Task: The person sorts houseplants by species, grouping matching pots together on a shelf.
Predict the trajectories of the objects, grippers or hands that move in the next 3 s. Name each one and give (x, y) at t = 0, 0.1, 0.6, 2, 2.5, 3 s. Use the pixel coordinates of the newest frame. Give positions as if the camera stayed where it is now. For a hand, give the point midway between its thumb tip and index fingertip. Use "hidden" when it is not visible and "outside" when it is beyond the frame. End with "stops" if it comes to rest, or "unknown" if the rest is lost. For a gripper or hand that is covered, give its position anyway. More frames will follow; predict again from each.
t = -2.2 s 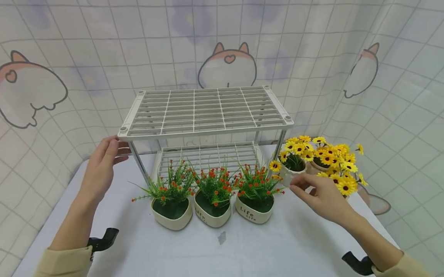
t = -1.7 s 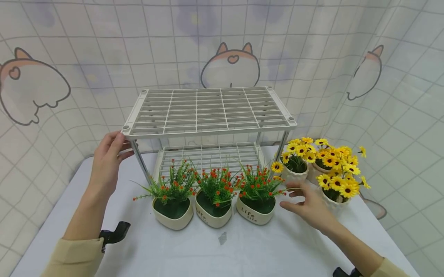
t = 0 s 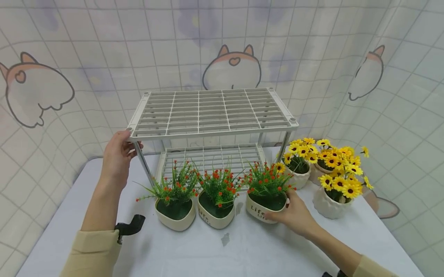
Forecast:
cream pot with red flowers and Life lettering: (267, 198) (271, 196) (280, 187) (262, 131) (249, 107) (242, 95)
right hand: (270, 198) (273, 196) (282, 187) (264, 136) (252, 115) (244, 104)

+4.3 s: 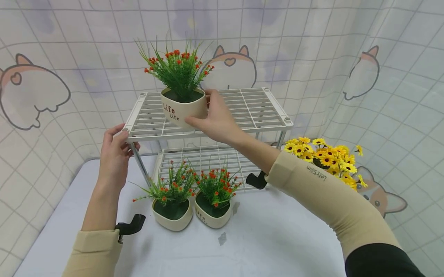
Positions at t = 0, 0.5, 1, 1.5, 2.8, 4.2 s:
cream pot with red flowers and Life lettering: (183, 92) (167, 90) (162, 89) stops
right hand: (195, 106) (180, 103) (180, 105) (176, 138) (233, 185) (220, 203)

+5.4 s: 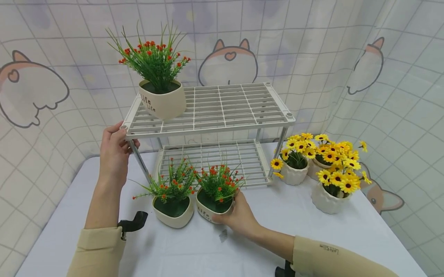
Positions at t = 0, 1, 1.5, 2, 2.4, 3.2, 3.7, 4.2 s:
cream pot with red flowers and Life lettering: (216, 198) (231, 192) (242, 180) (247, 167) (249, 142) (226, 95) (217, 89) (211, 85)
right hand: (218, 198) (236, 192) (247, 182) (253, 169) (253, 145) (232, 104) (224, 98) (218, 93)

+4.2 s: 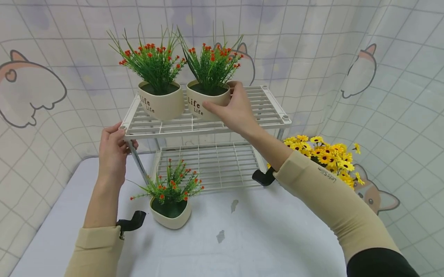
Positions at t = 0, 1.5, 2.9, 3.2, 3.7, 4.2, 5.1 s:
right hand: (216, 95) (220, 136) (190, 209) (186, 210) (179, 207) stops

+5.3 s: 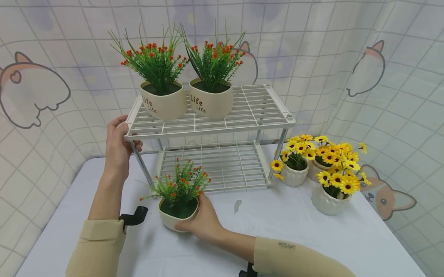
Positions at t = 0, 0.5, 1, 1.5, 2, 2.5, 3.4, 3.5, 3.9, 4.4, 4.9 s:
plain cream pot with red flowers: (180, 203) (196, 203) (209, 199) (230, 187) (251, 171) (268, 151) (282, 92) (280, 89) (281, 78) (270, 81) (264, 79)
right hand: (184, 206) (199, 207) (213, 205) (232, 192) (253, 177) (267, 161) (278, 108) (276, 104) (281, 91) (272, 91) (270, 91)

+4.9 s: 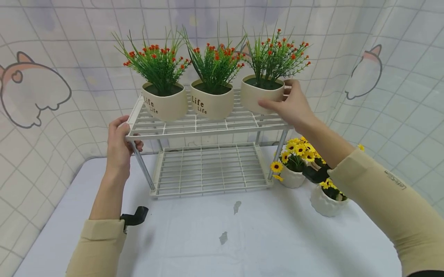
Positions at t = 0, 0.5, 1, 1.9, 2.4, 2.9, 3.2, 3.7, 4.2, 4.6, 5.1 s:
right hand: (270, 93) (284, 106) (292, 132) (304, 179) (317, 188) (328, 197) (335, 196) (331, 190) (326, 185) (329, 185) (329, 188)

